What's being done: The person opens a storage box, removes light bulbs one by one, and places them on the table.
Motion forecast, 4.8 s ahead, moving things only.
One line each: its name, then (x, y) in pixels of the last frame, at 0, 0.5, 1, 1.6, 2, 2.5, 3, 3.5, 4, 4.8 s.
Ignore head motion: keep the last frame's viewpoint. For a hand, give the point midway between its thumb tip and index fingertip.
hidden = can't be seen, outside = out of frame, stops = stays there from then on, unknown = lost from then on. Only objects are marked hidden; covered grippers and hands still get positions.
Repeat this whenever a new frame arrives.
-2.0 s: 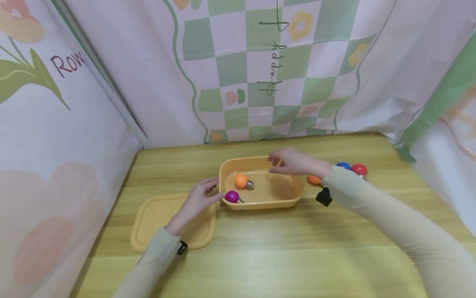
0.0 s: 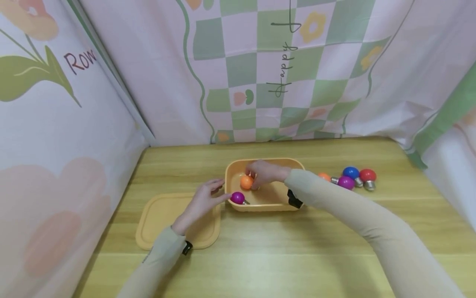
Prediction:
orange light bulb: (248, 182) (247, 184) (247, 184) (247, 182) (257, 176) (281, 166) (317, 166) (326, 178) (332, 189) (331, 197)
right hand: (260, 182) (261, 184) (262, 185) (262, 184) (271, 179) (293, 169) (327, 170) (337, 180) (342, 191) (342, 199)

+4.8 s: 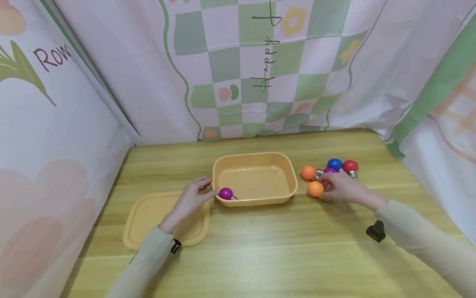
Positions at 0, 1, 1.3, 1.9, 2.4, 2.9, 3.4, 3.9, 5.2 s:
right hand: (327, 191) (328, 189) (329, 188) (332, 188) (332, 189) (330, 182) (315, 173) (286, 174) (239, 188)

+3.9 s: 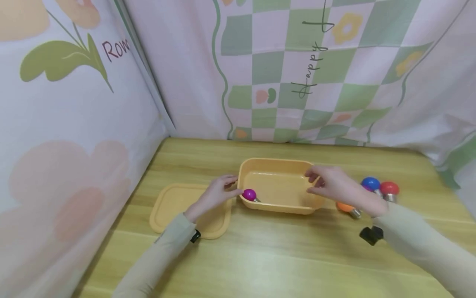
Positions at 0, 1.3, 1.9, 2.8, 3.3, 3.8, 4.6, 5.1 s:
purple light bulb: (250, 195) (250, 195) (249, 193) (249, 193) (252, 191) (263, 185) (280, 180) (290, 176)
right hand: (317, 185) (266, 192) (260, 193) (259, 195) (263, 193) (273, 187) (292, 182) (303, 178)

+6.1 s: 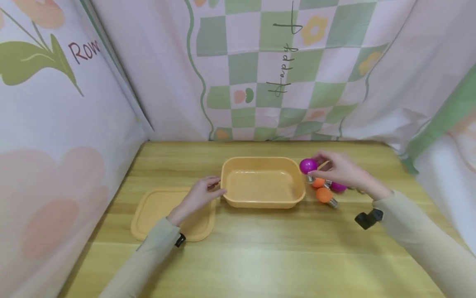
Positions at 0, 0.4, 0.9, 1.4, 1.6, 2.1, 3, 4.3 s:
purple light bulb: (309, 168) (328, 175) (347, 187) (353, 196) (353, 198) (351, 200) (348, 200) hidden
right hand: (320, 170) (339, 177) (359, 188) (365, 197) (364, 199) (361, 201) (358, 201) unknown

